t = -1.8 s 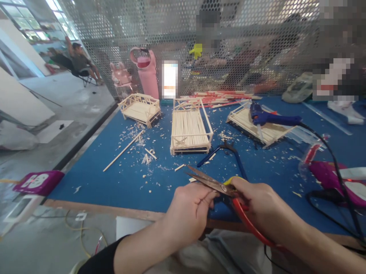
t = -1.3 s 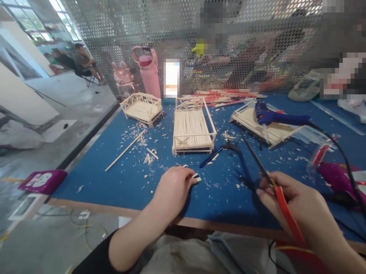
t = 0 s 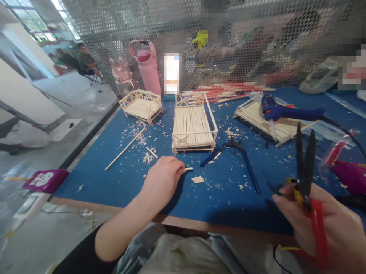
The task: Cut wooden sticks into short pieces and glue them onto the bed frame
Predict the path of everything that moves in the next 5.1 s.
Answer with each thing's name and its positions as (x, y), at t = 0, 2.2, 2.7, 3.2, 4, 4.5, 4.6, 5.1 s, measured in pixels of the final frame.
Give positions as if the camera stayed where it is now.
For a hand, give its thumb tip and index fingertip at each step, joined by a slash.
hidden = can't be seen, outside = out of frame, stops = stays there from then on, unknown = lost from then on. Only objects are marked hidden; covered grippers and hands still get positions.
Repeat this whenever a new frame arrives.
scissors with red and yellow handles: (306, 202) hidden hidden (263, 194) (238, 184) (237, 198) (235, 198) (233, 198)
short wooden stick piece: (188, 169) (195, 176) (196, 176) (196, 173) (201, 181) (204, 179) (204, 179) (212, 191)
left hand: (184, 169)/(184, 174) (189, 175)/(190, 178) (190, 175)/(193, 179) (189, 172)/(192, 175) (207, 185)/(210, 200) (205, 187)/(205, 207) (205, 188)/(205, 210) (206, 197)/(213, 216)

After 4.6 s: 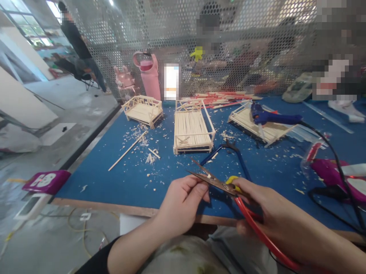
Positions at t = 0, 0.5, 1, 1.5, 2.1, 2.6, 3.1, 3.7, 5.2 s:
scissors with red and yellow handles: (233, 191) (232, 191) (231, 193) (229, 191) (273, 173) (274, 177) (273, 174) (279, 177) (277, 173)
short wooden stick piece: (206, 174) (213, 184) (213, 187) (205, 177) (198, 169) (200, 172) stops
left hand: (207, 181)/(208, 201) (208, 189)/(215, 206) (208, 193)/(213, 212) (210, 191)/(220, 205) (193, 171)/(192, 175) (188, 171)/(197, 173) (196, 170)/(199, 177) (169, 181)/(170, 182) (190, 174)/(200, 177)
right hand: (237, 217)/(238, 208) (240, 207)/(228, 199) (241, 205)/(224, 191) (241, 202)/(243, 207) (268, 183)/(266, 181) (268, 186)/(267, 182) (267, 182)/(269, 182) (269, 183)/(273, 183) (271, 183)/(274, 180)

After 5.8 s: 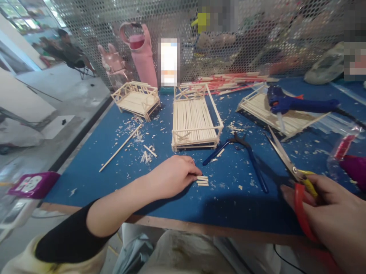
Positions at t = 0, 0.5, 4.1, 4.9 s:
scissors with red and yellow handles: (298, 176) (296, 177) (278, 217) (280, 191)
short wooden stick piece: (202, 177) (200, 176) (201, 173) (200, 167)
left hand: (197, 176)/(202, 179) (191, 182)/(196, 172) (195, 173)/(192, 176) (195, 168)/(195, 172)
right hand: (282, 187)/(291, 183) (284, 185)/(294, 184) (273, 241)/(251, 244) (262, 216)/(254, 222)

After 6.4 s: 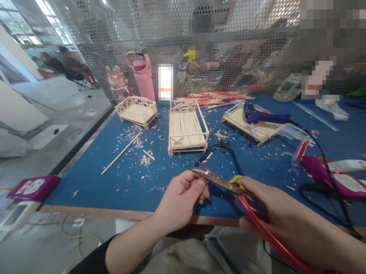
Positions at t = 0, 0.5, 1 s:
short wooden stick piece: (206, 174) (212, 181) (213, 187)
left hand: (212, 175)/(210, 183) (214, 186)/(216, 186) (212, 194)/(223, 202)
right hand: (238, 216)/(240, 205) (244, 206)/(234, 197) (246, 199)/(231, 185)

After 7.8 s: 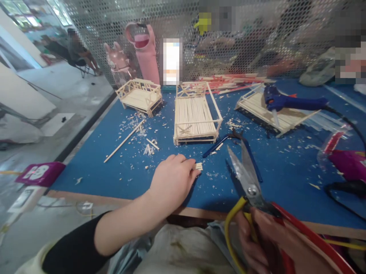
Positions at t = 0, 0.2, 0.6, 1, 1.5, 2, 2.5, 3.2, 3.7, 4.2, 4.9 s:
scissors with red and yellow handles: hidden (278, 193) (322, 176) (326, 175) (325, 175) (324, 174) (324, 175) (325, 177) (323, 180) (253, 189) (245, 191)
short wooden stick piece: (198, 164) (199, 164) (197, 163) (197, 162) (197, 161) (195, 161) (195, 161) (196, 161) (196, 157) (210, 168) (221, 181)
left hand: (197, 170)/(194, 168) (195, 168)/(194, 170) (193, 166)/(192, 163) (190, 162)/(191, 161) (192, 167)/(191, 172) (191, 178)/(194, 180) (173, 164)/(179, 166) (197, 162)/(193, 163) (195, 157)/(192, 163) (211, 169)/(210, 190) (220, 181)/(219, 204)

